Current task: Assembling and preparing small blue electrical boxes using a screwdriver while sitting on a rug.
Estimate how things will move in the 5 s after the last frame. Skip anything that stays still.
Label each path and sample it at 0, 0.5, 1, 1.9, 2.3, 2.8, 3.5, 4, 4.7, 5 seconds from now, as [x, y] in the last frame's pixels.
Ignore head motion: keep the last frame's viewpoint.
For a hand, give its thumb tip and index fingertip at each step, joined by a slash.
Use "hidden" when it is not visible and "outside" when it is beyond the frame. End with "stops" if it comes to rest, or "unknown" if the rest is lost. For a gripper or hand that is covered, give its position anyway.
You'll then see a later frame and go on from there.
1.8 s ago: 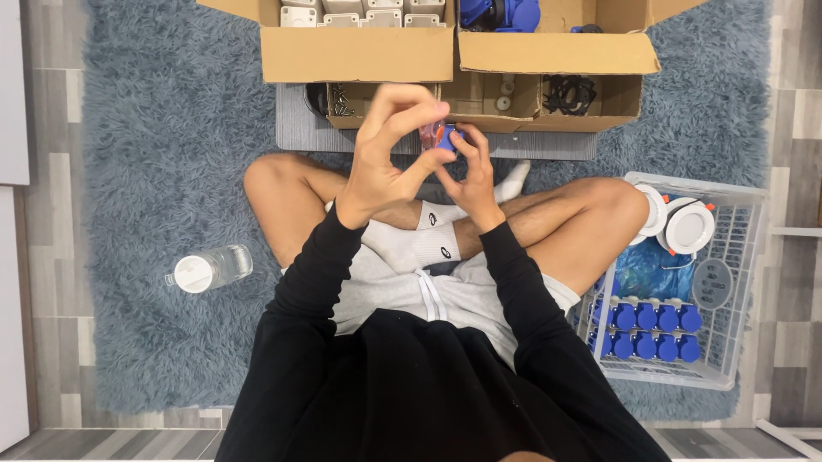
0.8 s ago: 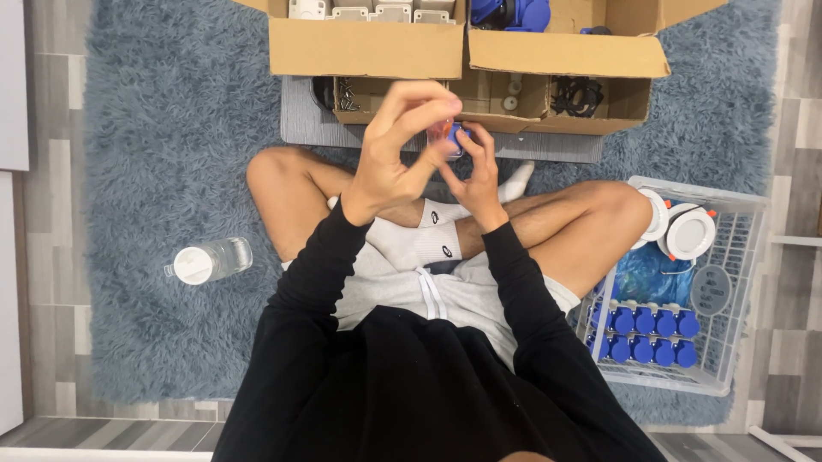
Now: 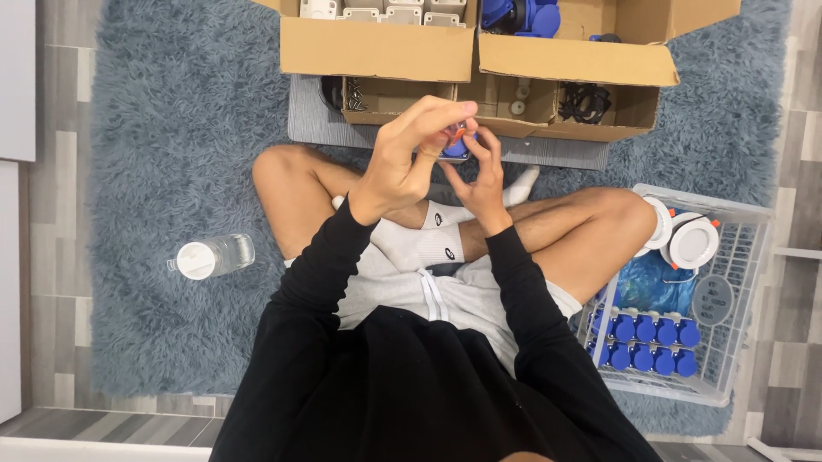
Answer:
orange-handled screwdriver: [455, 132] [454, 133] [455, 134] [447, 129] [448, 129] [448, 128] [453, 128] [318, 88] [331, 89] [318, 102]
left hand: [452, 135]/[473, 111] [449, 134]/[467, 107] [448, 138]/[468, 109] [444, 132]/[456, 101] [444, 134]/[456, 99] [446, 133]/[454, 96] [450, 145]/[468, 98] [329, 98]/[264, 69] [335, 97]/[300, 70] [320, 109]/[256, 96]

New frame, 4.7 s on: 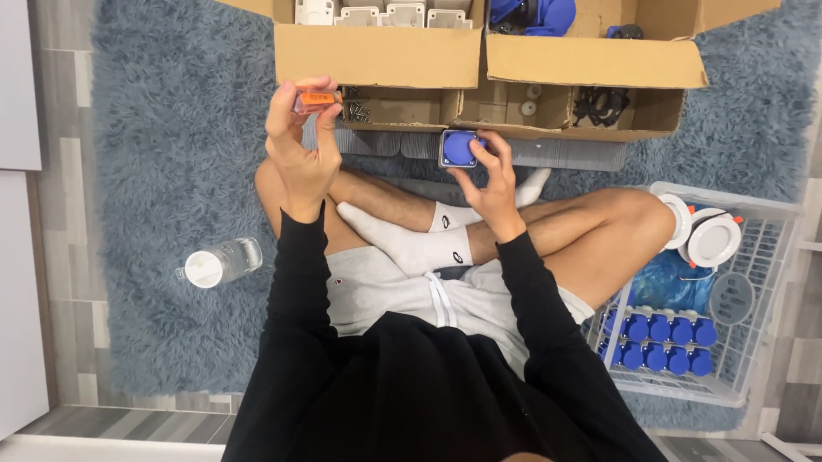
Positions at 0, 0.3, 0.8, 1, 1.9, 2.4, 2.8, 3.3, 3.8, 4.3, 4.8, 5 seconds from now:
orange-handled screwdriver: [329, 99] [313, 121] [372, 186] [379, 193] [381, 199] [381, 199] [380, 199] [373, 196] [335, 151] [349, 131] [361, 122] [378, 114]
small metal screw: hidden [377, 101] [459, 172] [462, 182] [469, 185] [473, 182] [472, 181] [472, 182] [430, 145] [427, 139] [433, 148] [434, 146]
left hand: [334, 105]/[293, 85] [317, 124]/[244, 125] [372, 190]/[268, 173] [378, 197]/[282, 173] [375, 201]/[287, 176] [374, 201]/[283, 183] [374, 203]/[278, 190] [367, 202]/[264, 193] [337, 153]/[225, 147] [359, 127]/[273, 115] [376, 124]/[302, 96] [395, 117]/[327, 83]
right hand: [450, 168]/[473, 142] [457, 165]/[473, 136] [460, 178]/[465, 153] [463, 181]/[463, 165] [480, 186]/[482, 178] [483, 186]/[488, 178] [485, 184]/[489, 177] [481, 179]/[484, 167] [437, 164]/[444, 148] [443, 164]/[449, 164] [444, 166]/[457, 177] [446, 166]/[459, 178]

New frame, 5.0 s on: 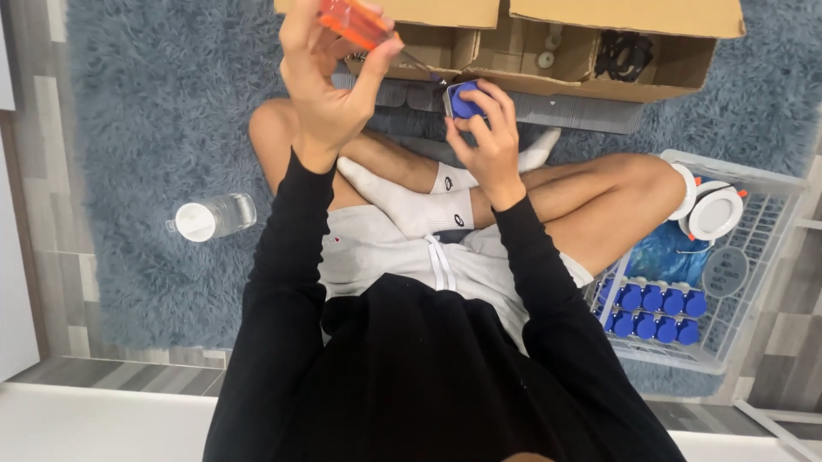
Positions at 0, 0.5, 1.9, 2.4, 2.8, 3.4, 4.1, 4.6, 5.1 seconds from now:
orange-handled screwdriver: [381, 40] [442, 28] [468, 24] [462, 58] [473, 27] [474, 31] [482, 20] stops
left hand: [399, 49]/outside [462, 50]/outside [482, 33]/outside [479, 33]/[484, 24] [506, 46]/outside [510, 43]/outside [507, 37]/outside [507, 44]/outside [504, 41]/outside

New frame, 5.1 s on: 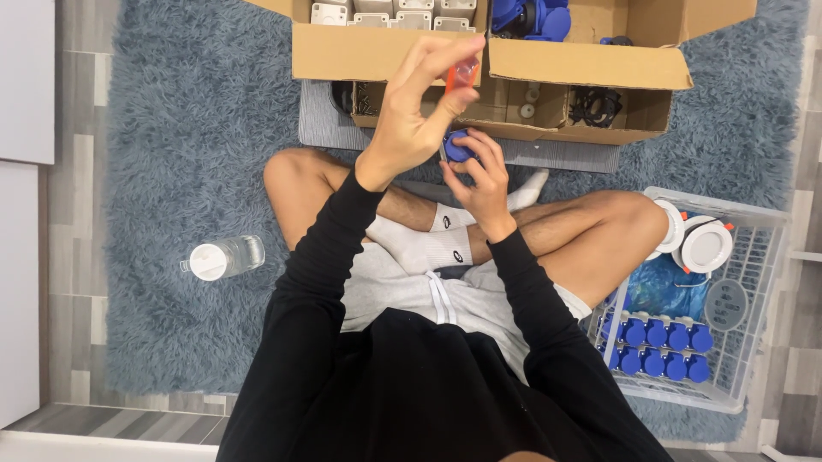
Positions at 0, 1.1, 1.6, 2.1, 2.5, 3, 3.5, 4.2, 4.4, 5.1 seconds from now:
orange-handled screwdriver: [460, 80] [458, 83] [455, 92] [453, 87] [454, 93] [456, 94] [456, 89] [454, 89] [455, 89] [455, 96]
left hand: [477, 94]/[479, 46] [477, 95]/[475, 44] [485, 109]/[475, 52] [477, 101]/[473, 47] [455, 83]/[471, 44] [461, 90]/[471, 50] [461, 89]/[469, 41] [480, 102]/[470, 52] [459, 86]/[463, 40] [459, 90]/[474, 52]

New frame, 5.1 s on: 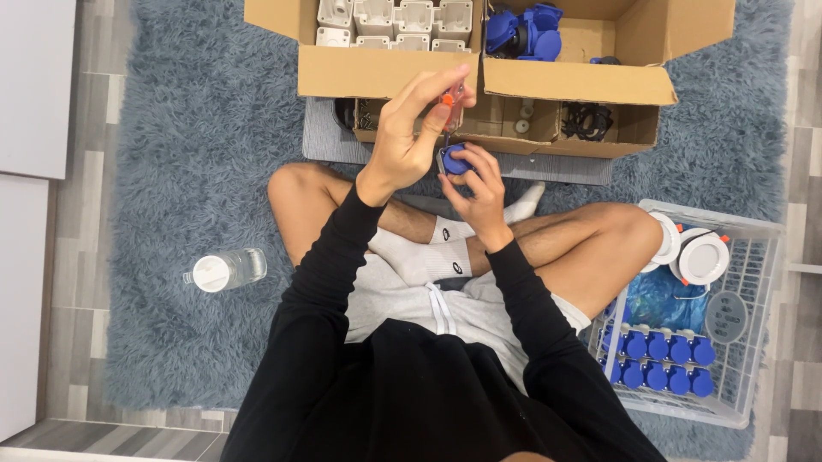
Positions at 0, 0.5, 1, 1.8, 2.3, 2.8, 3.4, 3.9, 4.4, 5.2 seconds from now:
orange-handled screwdriver: [451, 110] [451, 112] [454, 111] [452, 108] [462, 102] [417, 144] [452, 220] [475, 237] stops
white socket box with blue lid: [455, 159] [455, 159] [455, 158] [454, 159] [454, 160] [454, 159] [461, 162] [470, 180] [466, 230] [461, 234]
left hand: [453, 104]/[467, 70] [455, 106]/[469, 72] [461, 115]/[469, 77] [452, 108]/[458, 65] [466, 120]/[475, 64] [423, 184]/[408, 126] [437, 242]/[453, 249] [436, 275]/[443, 273] [434, 219]/[451, 204] [452, 240]/[459, 207]
right hand: [441, 177]/[457, 187] [442, 178]/[458, 188] [442, 177]/[458, 187] [442, 176]/[456, 188] [441, 178]/[455, 187] [438, 175]/[448, 179] [441, 179]/[477, 148] [454, 192]/[484, 158] [462, 248]/[486, 207] [459, 253]/[472, 211]

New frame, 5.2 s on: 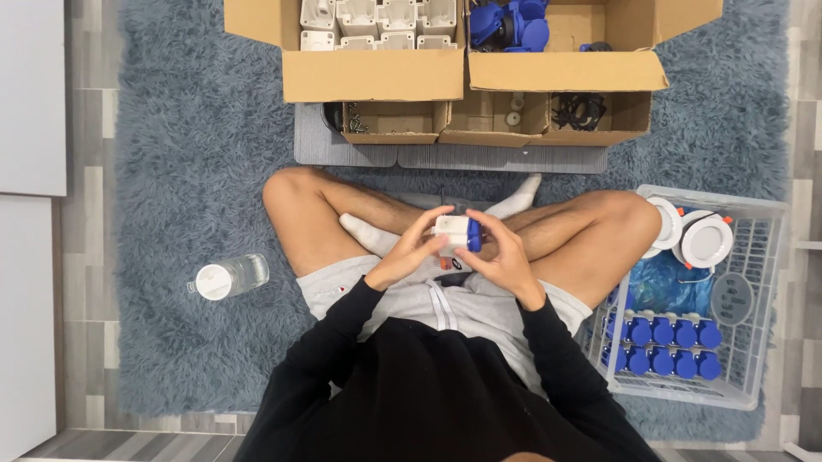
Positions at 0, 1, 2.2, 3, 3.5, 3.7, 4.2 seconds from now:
left hand: [449, 241]/[454, 206] [440, 225]/[450, 216] [451, 249]/[448, 208] [456, 262]/[450, 213] [453, 251]/[451, 221] [454, 256]/[451, 225] [457, 260]/[450, 214]
right hand: [456, 253]/[467, 210] [456, 259]/[464, 216] [461, 246]/[467, 213] [461, 248]/[466, 217] [468, 240]/[465, 212] [465, 240]/[465, 214] [463, 245]/[462, 215]

